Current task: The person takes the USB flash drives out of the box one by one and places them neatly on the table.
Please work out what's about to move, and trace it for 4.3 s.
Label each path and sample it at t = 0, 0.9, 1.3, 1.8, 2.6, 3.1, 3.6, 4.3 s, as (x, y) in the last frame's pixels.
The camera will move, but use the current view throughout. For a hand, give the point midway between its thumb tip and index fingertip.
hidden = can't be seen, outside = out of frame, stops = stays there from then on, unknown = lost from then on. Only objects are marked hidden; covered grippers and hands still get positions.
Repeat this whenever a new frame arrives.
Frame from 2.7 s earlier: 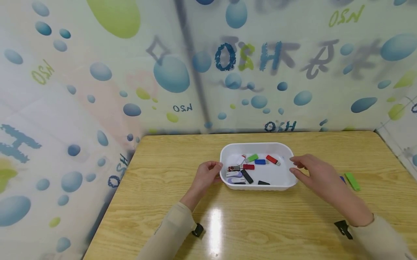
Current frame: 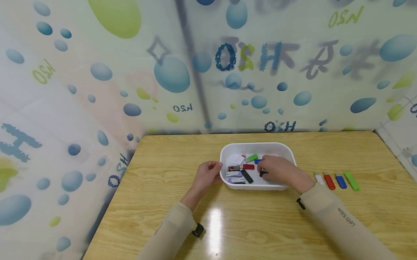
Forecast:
black USB flash drive: (263, 173) (264, 174) (265, 170) (268, 168) (276, 161) (296, 157) (319, 154) (343, 156)
right hand: (257, 176) (262, 172) (264, 173) (267, 174) (272, 165) (290, 160) (313, 157) (338, 159)

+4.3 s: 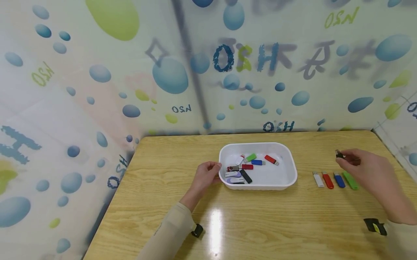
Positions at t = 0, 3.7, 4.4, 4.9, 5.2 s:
black USB flash drive: (341, 155) hidden hidden (361, 181) (361, 181)

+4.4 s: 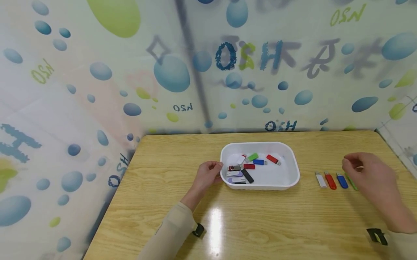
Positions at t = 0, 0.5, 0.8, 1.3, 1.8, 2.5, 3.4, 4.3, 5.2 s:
purple and white USB flash drive: (237, 180) (237, 180) (237, 180) (237, 180) (237, 180) (233, 179) (233, 179) (247, 165) (293, 162)
right hand: (342, 162) (308, 161) (287, 163) (254, 168) (235, 178) (231, 182) (232, 180) (246, 169) (289, 168)

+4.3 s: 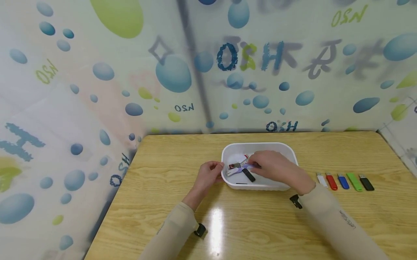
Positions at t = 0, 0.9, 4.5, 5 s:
purple and white USB flash drive: (248, 165) (293, 162) hidden hidden
right hand: (247, 169) (290, 169) unknown

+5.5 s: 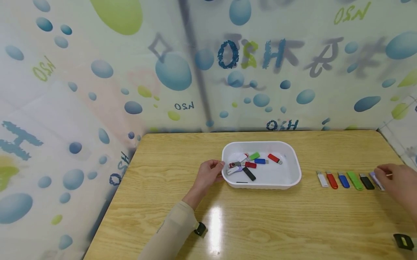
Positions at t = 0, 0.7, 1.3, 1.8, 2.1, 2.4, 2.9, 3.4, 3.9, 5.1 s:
long black USB flash drive: (250, 173) (250, 173) (250, 173) (250, 173) (250, 173) (250, 173) (247, 171) (247, 170) (249, 167) (277, 159)
right hand: (380, 169) (339, 158) (283, 158) (259, 161) (250, 162) (246, 163) (244, 175) (246, 175) (247, 173) (274, 164)

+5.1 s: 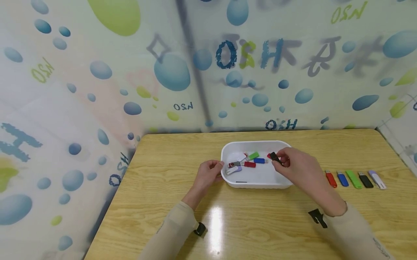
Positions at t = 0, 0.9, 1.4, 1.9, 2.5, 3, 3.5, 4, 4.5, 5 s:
long black USB flash drive: (276, 158) (320, 167) (326, 175) (326, 183) (326, 190) (327, 194) (327, 195) (330, 201) stops
right hand: (273, 163) (316, 170) (324, 179) (324, 185) (324, 192) (325, 196) (324, 198) (325, 191) (321, 176) (299, 166)

